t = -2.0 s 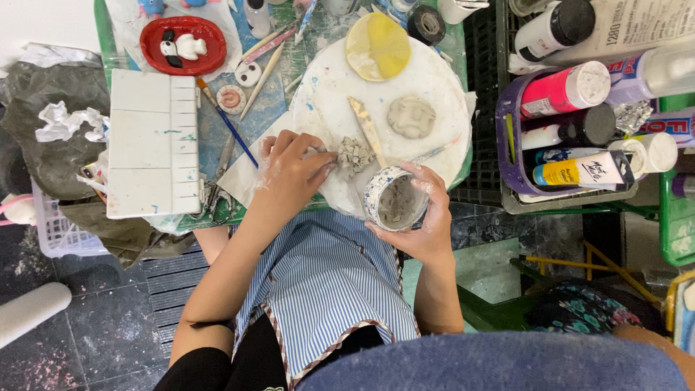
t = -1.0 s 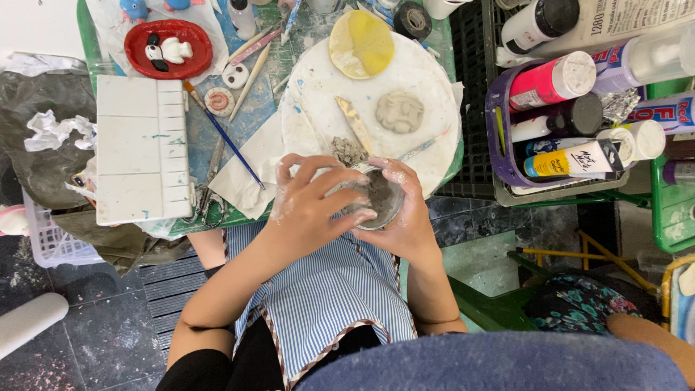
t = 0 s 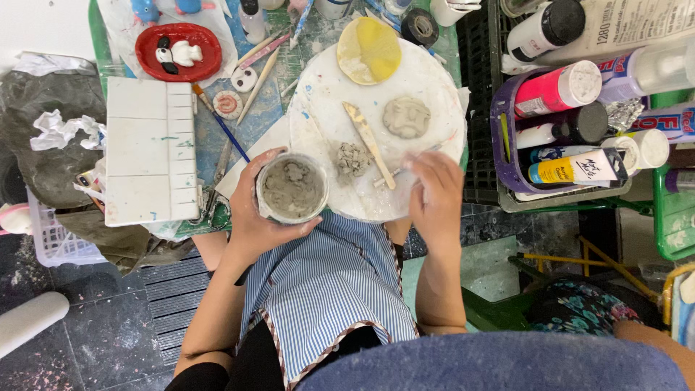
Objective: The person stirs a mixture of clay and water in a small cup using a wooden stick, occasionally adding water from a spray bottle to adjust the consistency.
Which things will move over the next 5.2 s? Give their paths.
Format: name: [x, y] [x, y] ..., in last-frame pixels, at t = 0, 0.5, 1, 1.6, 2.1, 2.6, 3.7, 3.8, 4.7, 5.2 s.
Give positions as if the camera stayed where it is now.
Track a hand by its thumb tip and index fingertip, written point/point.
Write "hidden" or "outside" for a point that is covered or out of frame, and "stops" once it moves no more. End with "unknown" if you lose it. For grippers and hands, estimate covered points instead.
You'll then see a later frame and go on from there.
small patterned cup of clay: [292, 188] [342, 219] [332, 208] [346, 208] [353, 209] stops
white and blue stirring stick: [415, 164] [451, 150] [485, 164] [439, 187] [396, 229] [390, 238] [413, 216] [408, 222] [392, 223] [392, 221]
left hand: [317, 220]/[274, 152] [344, 256]/[340, 188] [342, 242]/[326, 176] [351, 242]/[340, 173] [357, 247]/[348, 174] [361, 236]/[346, 171] [362, 229]/[343, 164] [362, 231]/[343, 165] [361, 233]/[346, 166] [362, 237]/[349, 169]
right hand: [422, 178]/[410, 160] [435, 164]/[429, 155] [465, 174]/[474, 160] [445, 194]/[447, 186] [395, 242]/[394, 228] [382, 240]/[387, 229] [421, 215]/[413, 200] [408, 222]/[393, 214] [388, 217]/[382, 211] [394, 216]/[383, 216]

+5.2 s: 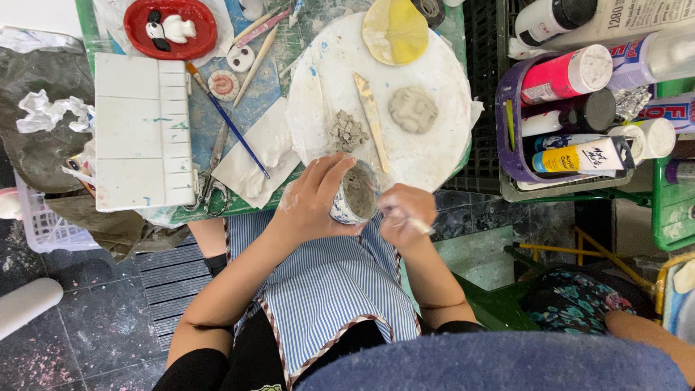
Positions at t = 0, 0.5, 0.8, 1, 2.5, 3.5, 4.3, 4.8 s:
small patterned cup of clay: [354, 193] [351, 191] [353, 200] [348, 198] [336, 189] [335, 185] [335, 188] [346, 189]
white and blue stirring stick: [399, 212] [392, 225] [419, 186] [402, 190] [387, 212] [370, 209] [384, 212] [406, 204]
left hand: [361, 227]/[348, 158] [359, 222]/[344, 155] [353, 233]/[351, 163] [349, 234]/[345, 163] [344, 224]/[333, 152] [346, 218]/[330, 146] [343, 223]/[331, 151] [360, 221]/[336, 151]
right hand: [395, 206]/[382, 206] [379, 219]/[384, 212] [421, 185]/[410, 173] [404, 184]/[396, 175] [374, 205]/[366, 203] [359, 204]/[353, 199] [379, 209]/[367, 203] [397, 199]/[396, 187]

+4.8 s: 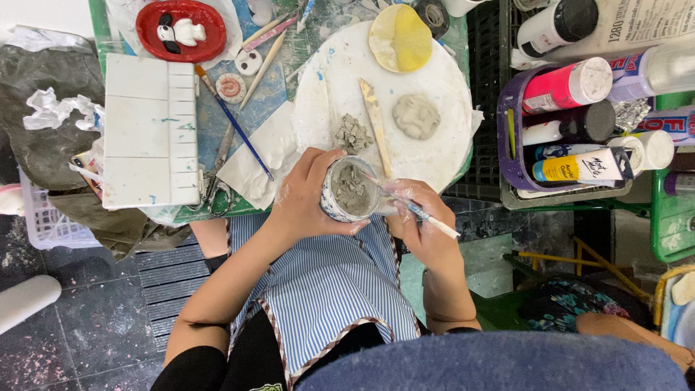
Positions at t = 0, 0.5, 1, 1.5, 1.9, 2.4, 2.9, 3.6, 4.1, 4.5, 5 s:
small patterned cup of clay: [350, 190] [352, 190] [331, 180] [329, 181] [330, 185] [329, 185] [330, 183] [331, 183] [330, 184] [326, 184] [323, 184]
white and blue stirring stick: [409, 206] [402, 209] [394, 203] [359, 208] [376, 211] [359, 211] [368, 211] [369, 210] [382, 205] [369, 193] [365, 184]
left hand: [363, 222]/[341, 152] [364, 222]/[342, 153] [325, 214]/[307, 140] [341, 217]/[322, 146] [341, 220]/[322, 149] [339, 220]/[323, 149] [337, 219]/[326, 150] [339, 221]/[326, 148] [334, 222]/[323, 147] [330, 222]/[324, 149] [326, 224]/[321, 152]
right hand: [401, 201]/[399, 189] [392, 204]/[391, 198] [377, 194]/[376, 178] [355, 207]/[335, 196] [363, 207]/[352, 193] [344, 209]/[334, 197] [356, 200]/[345, 189] [356, 202]/[345, 192] [363, 204]/[359, 194] [360, 193]/[350, 185] [356, 187]/[343, 178]

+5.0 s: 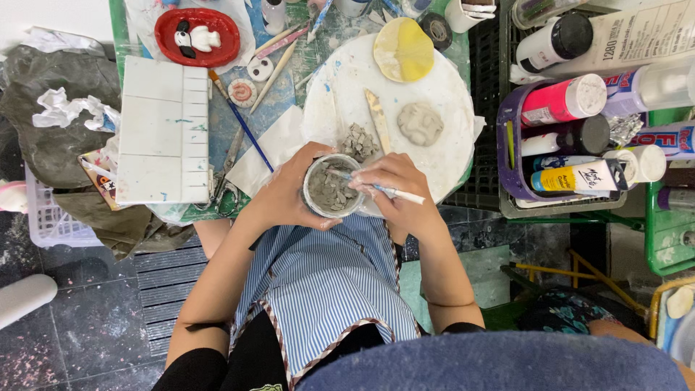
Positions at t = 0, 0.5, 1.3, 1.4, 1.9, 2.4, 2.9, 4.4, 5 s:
white and blue stirring stick: [375, 187] [378, 197] [369, 172] [373, 179] [393, 199] [375, 174] [378, 176] [383, 208] [394, 213]
right hand: [365, 190]/[354, 180] [370, 199]/[366, 195] [356, 178]/[350, 170] [358, 184]/[352, 175] [381, 192]/[378, 187] [358, 174]/[352, 166] [367, 169]/[358, 161] [365, 204]/[363, 198] [377, 218]/[375, 208]

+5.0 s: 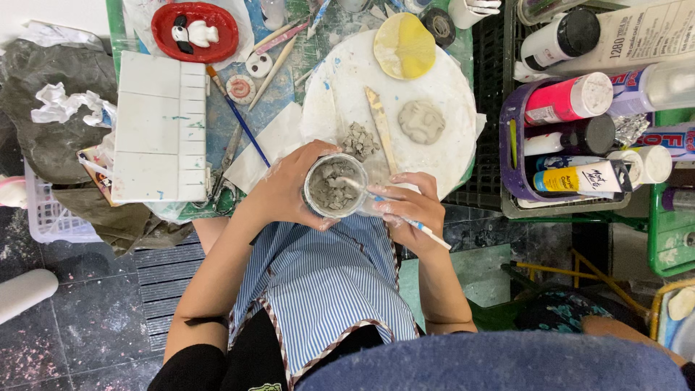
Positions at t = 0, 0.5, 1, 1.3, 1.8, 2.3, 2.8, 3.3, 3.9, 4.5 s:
white and blue stirring stick: [394, 212] [377, 197] [382, 210] [378, 198] [362, 191] [363, 187] [362, 177] [357, 206] [356, 177] [347, 202]
right hand: [377, 217]/[376, 206] [365, 194]/[360, 192] [357, 197]/[362, 187] [359, 196]/[358, 189] [345, 189]/[339, 182] [347, 183]/[344, 182] [345, 175]/[344, 171] [339, 201]/[340, 195] [336, 175]/[331, 170] [330, 193]/[330, 190]

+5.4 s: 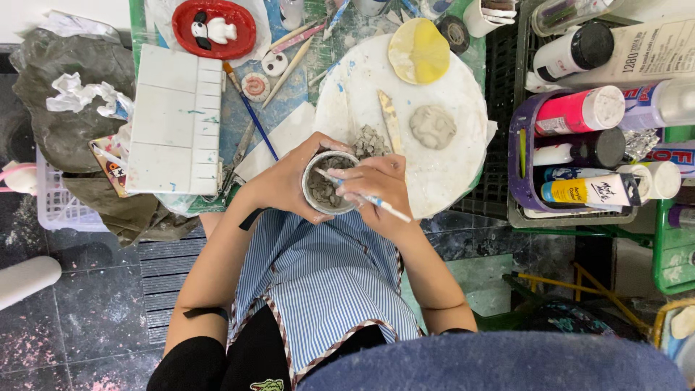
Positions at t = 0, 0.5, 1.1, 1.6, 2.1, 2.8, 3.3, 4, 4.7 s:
white and blue stirring stick: [363, 195] [366, 202] [371, 197] [363, 186] [385, 198] [375, 195] [379, 197] [391, 215] [368, 208]
left hand: [327, 220]/[343, 149] [330, 221]/[346, 151] [327, 220]/[344, 150] [328, 221]/[344, 147] [328, 223]/[345, 151] [329, 222]/[346, 148] [316, 210]/[318, 138] [323, 234]/[326, 152] [329, 222]/[329, 151]
right hand: [346, 194]/[346, 191] [351, 197]/[349, 196] [349, 193]/[349, 190] [348, 182]/[342, 181] [368, 188]/[364, 184] [363, 190]/[355, 185] [366, 196]/[361, 185] [369, 214]/[373, 199] [347, 199]/[350, 193]

